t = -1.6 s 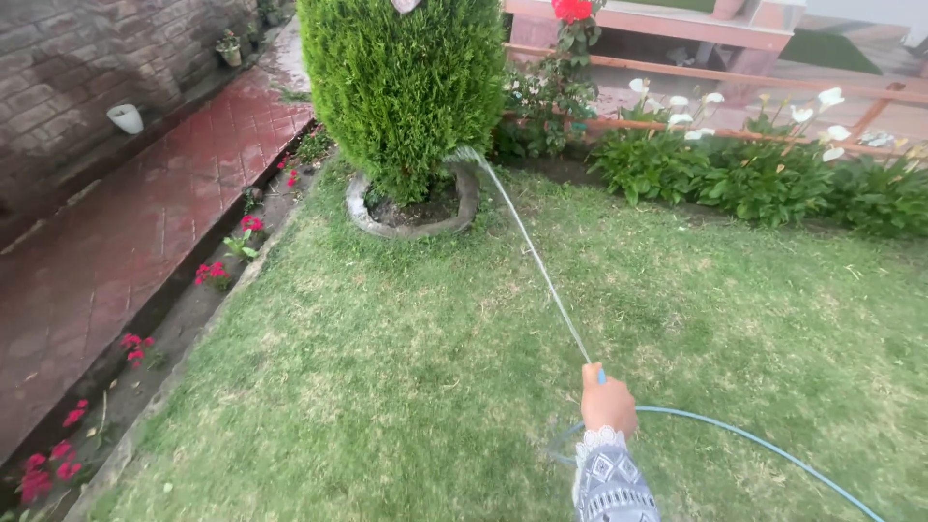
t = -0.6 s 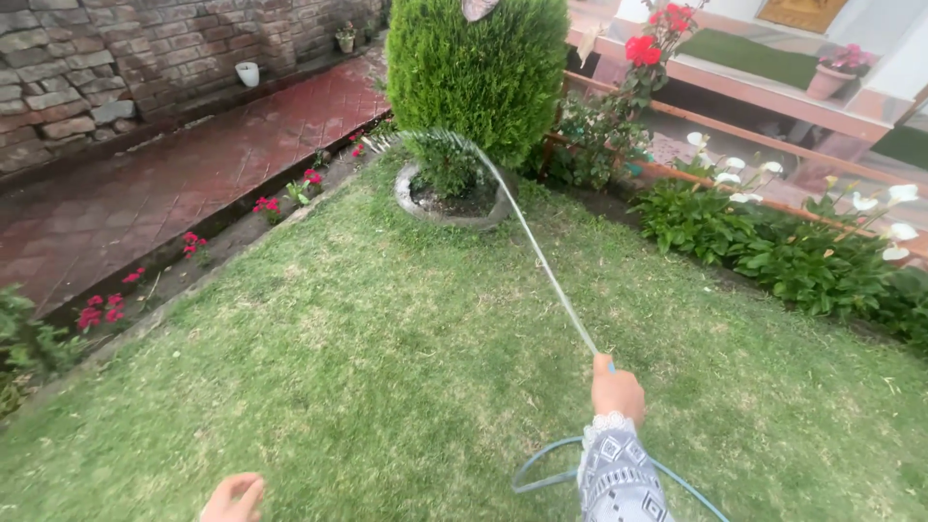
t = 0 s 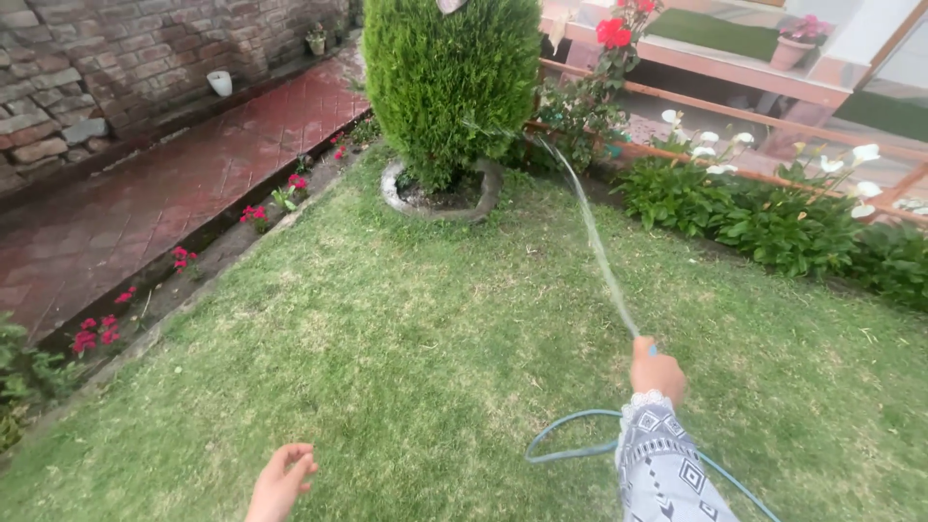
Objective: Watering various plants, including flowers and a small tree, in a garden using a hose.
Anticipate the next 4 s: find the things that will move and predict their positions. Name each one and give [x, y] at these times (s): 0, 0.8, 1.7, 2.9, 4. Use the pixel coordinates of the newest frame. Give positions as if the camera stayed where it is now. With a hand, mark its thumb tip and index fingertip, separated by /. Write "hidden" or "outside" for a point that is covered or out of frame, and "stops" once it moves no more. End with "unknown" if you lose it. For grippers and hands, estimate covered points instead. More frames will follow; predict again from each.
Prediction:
light blue garden hose: [652, 351] [600, 368] [554, 385] [592, 349] [527, 353]
left hand: [307, 457]/[309, 448] [276, 512]/[279, 502] [290, 515]/[296, 506] [357, 417]/[363, 409] [520, 363]/[528, 367]
right hand: [652, 337]/[654, 370] [596, 353]/[591, 389] [554, 373]/[546, 398] [588, 338]/[586, 364] [530, 333]/[523, 346]

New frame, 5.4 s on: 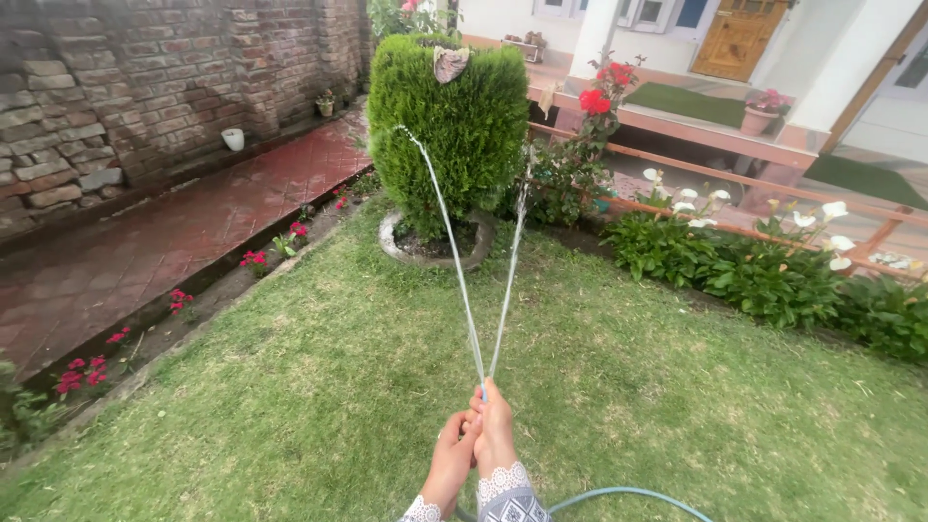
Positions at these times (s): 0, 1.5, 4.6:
light blue garden hose: [483, 394] [459, 398] [424, 71]
left hand: [478, 420]/[483, 421] [455, 402]/[461, 403] [241, 238]/[250, 231]
right hand: [490, 378]/[480, 393] [465, 378]/[448, 384] [419, 77]/[423, 89]

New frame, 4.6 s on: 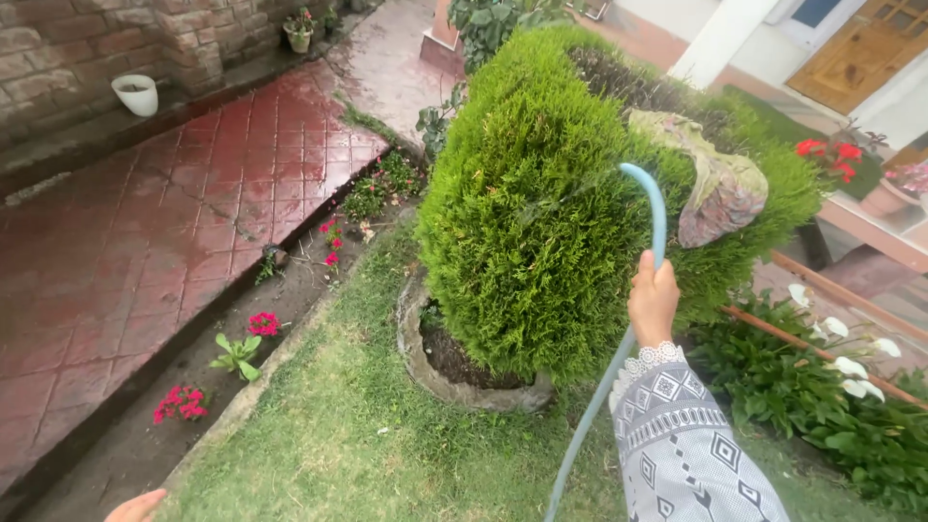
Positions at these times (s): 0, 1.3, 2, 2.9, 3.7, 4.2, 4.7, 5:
light blue garden hose: [658, 239] [604, 295] [588, 277] [586, 287] [588, 158] [552, 216] [528, 243] [523, 230]
left hand: [170, 505]/[189, 475] outside outside outside unknown
right hand: [645, 254]/[639, 274] [599, 309]/[603, 326] [585, 296]/[589, 310] [580, 304]/[586, 319] [581, 173]/[585, 192] [548, 234]/[556, 253] [522, 262]/[530, 281] [512, 248]/[515, 271]

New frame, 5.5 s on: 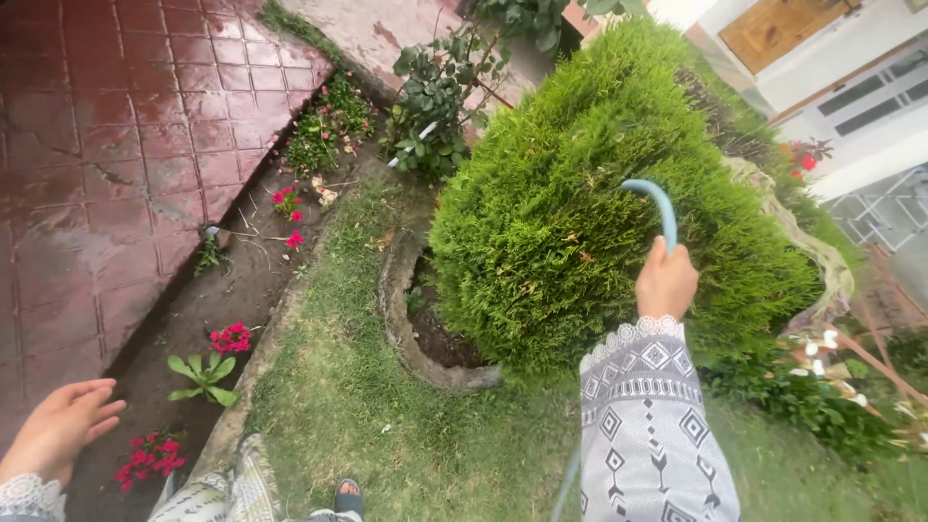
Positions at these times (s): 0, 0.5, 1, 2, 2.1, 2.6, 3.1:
light blue garden hose: [668, 225] [629, 249] [584, 303] [538, 290] [537, 276] [533, 303] [570, 374]
left hand: [101, 388]/[109, 384] [118, 382]/[125, 378] [144, 387]/[152, 386] [85, 411]/[99, 407] [67, 421]/[81, 416] outside [121, 357]/[130, 355]
right hand: [666, 238]/[658, 261] [626, 268]/[627, 285] [579, 320]/[582, 335] [533, 310]/[537, 324] [534, 297]/[540, 310] [531, 323]/[539, 334] [564, 395]/[567, 408]

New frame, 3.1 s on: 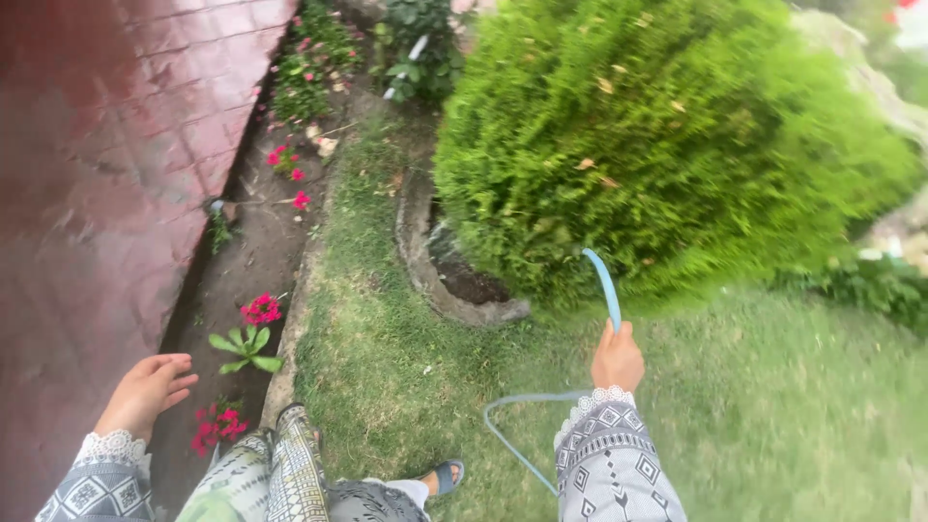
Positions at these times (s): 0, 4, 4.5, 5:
light blue garden hose: [612, 302] [765, 289] [768, 309] [796, 322]
left hand: [179, 364]/[188, 361] [768, 287]/[763, 298] [775, 309]/[764, 315] [794, 323]/[797, 322]

